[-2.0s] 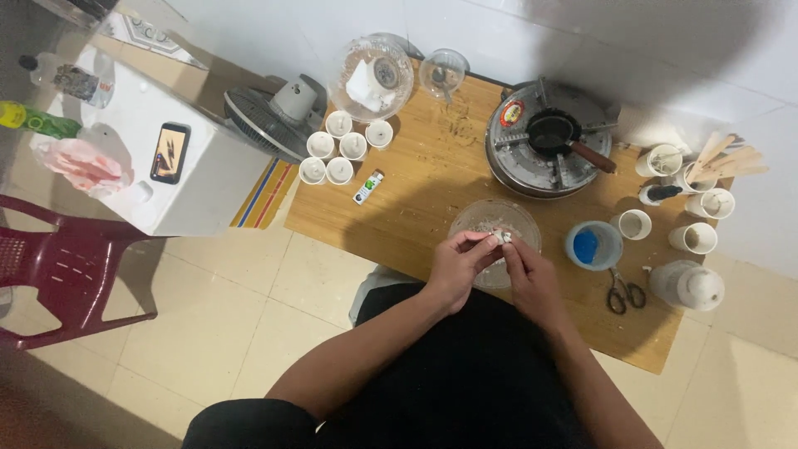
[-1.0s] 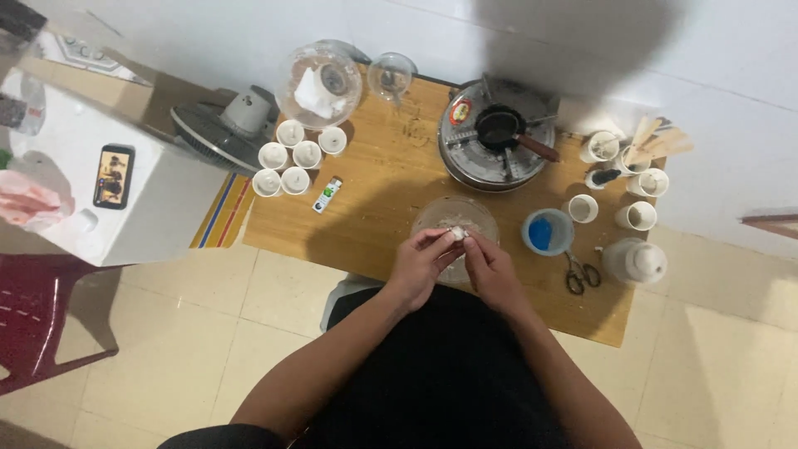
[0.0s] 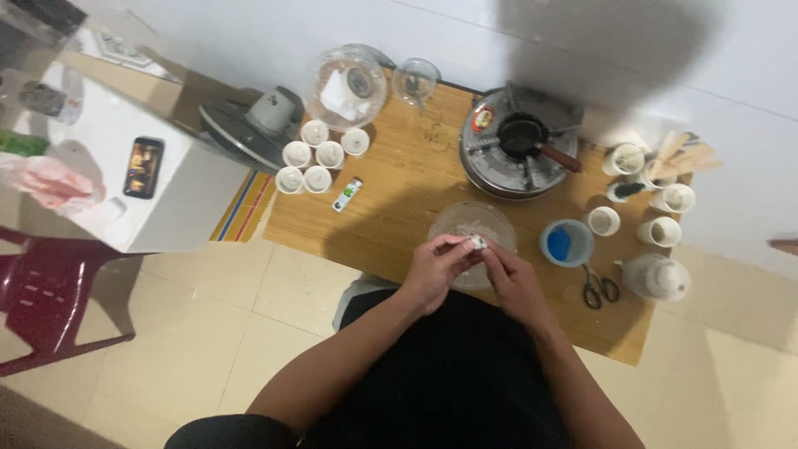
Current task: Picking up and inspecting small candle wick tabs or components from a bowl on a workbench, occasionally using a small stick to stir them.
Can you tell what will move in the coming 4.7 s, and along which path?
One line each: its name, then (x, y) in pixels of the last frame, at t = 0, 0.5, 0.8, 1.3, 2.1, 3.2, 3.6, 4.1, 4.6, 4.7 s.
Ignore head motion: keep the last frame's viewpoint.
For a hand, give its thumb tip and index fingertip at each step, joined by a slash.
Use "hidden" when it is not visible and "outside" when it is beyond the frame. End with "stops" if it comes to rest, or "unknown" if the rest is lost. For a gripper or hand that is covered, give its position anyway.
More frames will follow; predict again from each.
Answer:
right hand: (483, 249)/(474, 233) (482, 241)/(472, 257) (482, 243)/(466, 243) (478, 246)/(470, 240) (484, 249)/(471, 264) (487, 247)/(476, 267) (480, 243)/(471, 261) stops

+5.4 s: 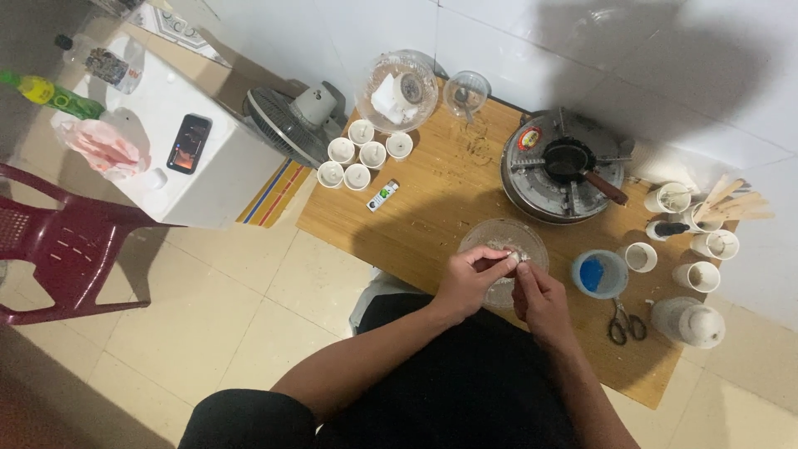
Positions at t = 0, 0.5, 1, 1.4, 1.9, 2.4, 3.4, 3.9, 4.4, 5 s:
right hand: (523, 265)/(508, 283) (520, 266)/(504, 283) (519, 262)/(506, 280) (523, 261)/(507, 286) (524, 263)/(506, 287) (519, 263)/(510, 290) (519, 257)/(504, 270) (523, 258)/(509, 278) (521, 262)/(514, 240) (527, 267)/(511, 247)

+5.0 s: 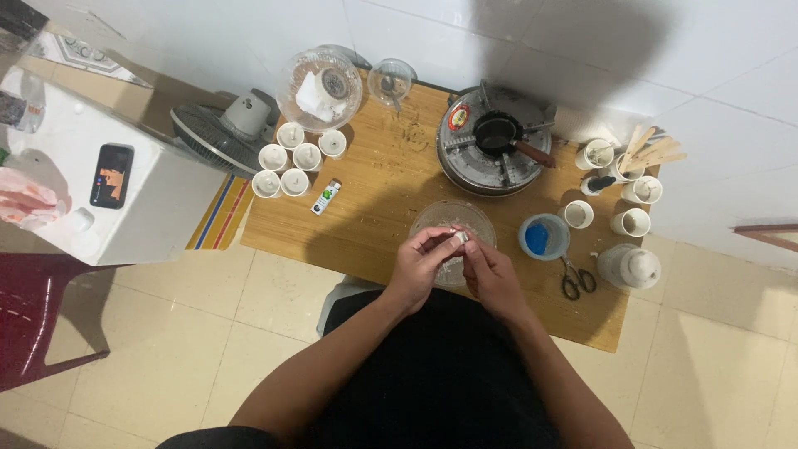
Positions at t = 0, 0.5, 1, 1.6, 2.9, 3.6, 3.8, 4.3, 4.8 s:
right hand: (472, 244)/(454, 228) (473, 241)/(452, 225) (466, 246)/(457, 225) (465, 242)/(450, 242) (455, 242)/(449, 227) (459, 239)/(453, 220) stops

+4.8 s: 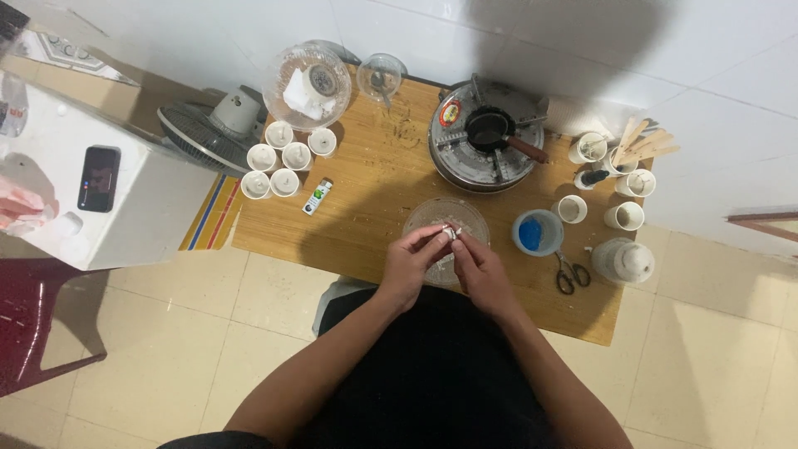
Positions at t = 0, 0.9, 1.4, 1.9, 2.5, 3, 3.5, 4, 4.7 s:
right hand: (457, 241)/(444, 225) (455, 242)/(440, 236) (455, 243)/(437, 254) (455, 241)/(440, 249) (457, 237)/(438, 252) (458, 239)/(438, 234) (458, 242)/(440, 229) (462, 239)/(442, 249) (462, 239)/(456, 265)

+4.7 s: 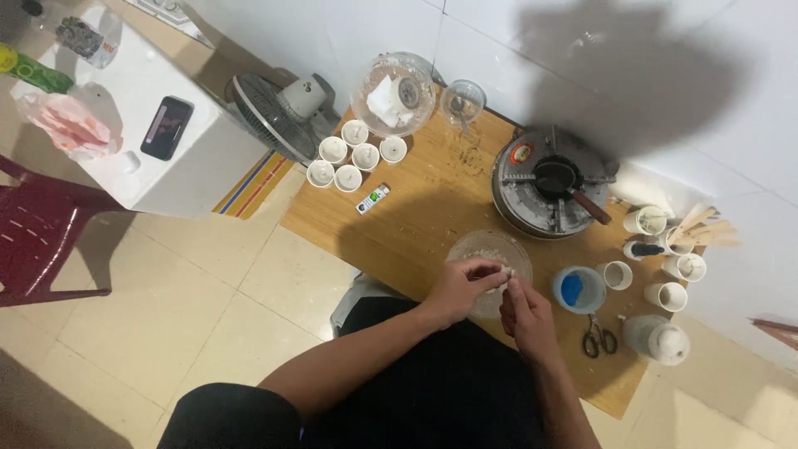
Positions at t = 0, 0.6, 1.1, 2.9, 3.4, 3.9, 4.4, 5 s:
small white wax piece: (507, 272) (484, 276) (474, 269) hidden hidden hidden (510, 277) (509, 275)
left hand: (507, 273)/(503, 263) (483, 277)/(483, 277) (472, 269)/(472, 274) (485, 271)/(483, 278) (478, 265)/(477, 272) (486, 298)/(485, 284) (510, 279)/(508, 275) (510, 276)/(507, 271)
right hand: (514, 277)/(502, 301) (487, 281)/(479, 299) (473, 272)/(460, 287) unknown

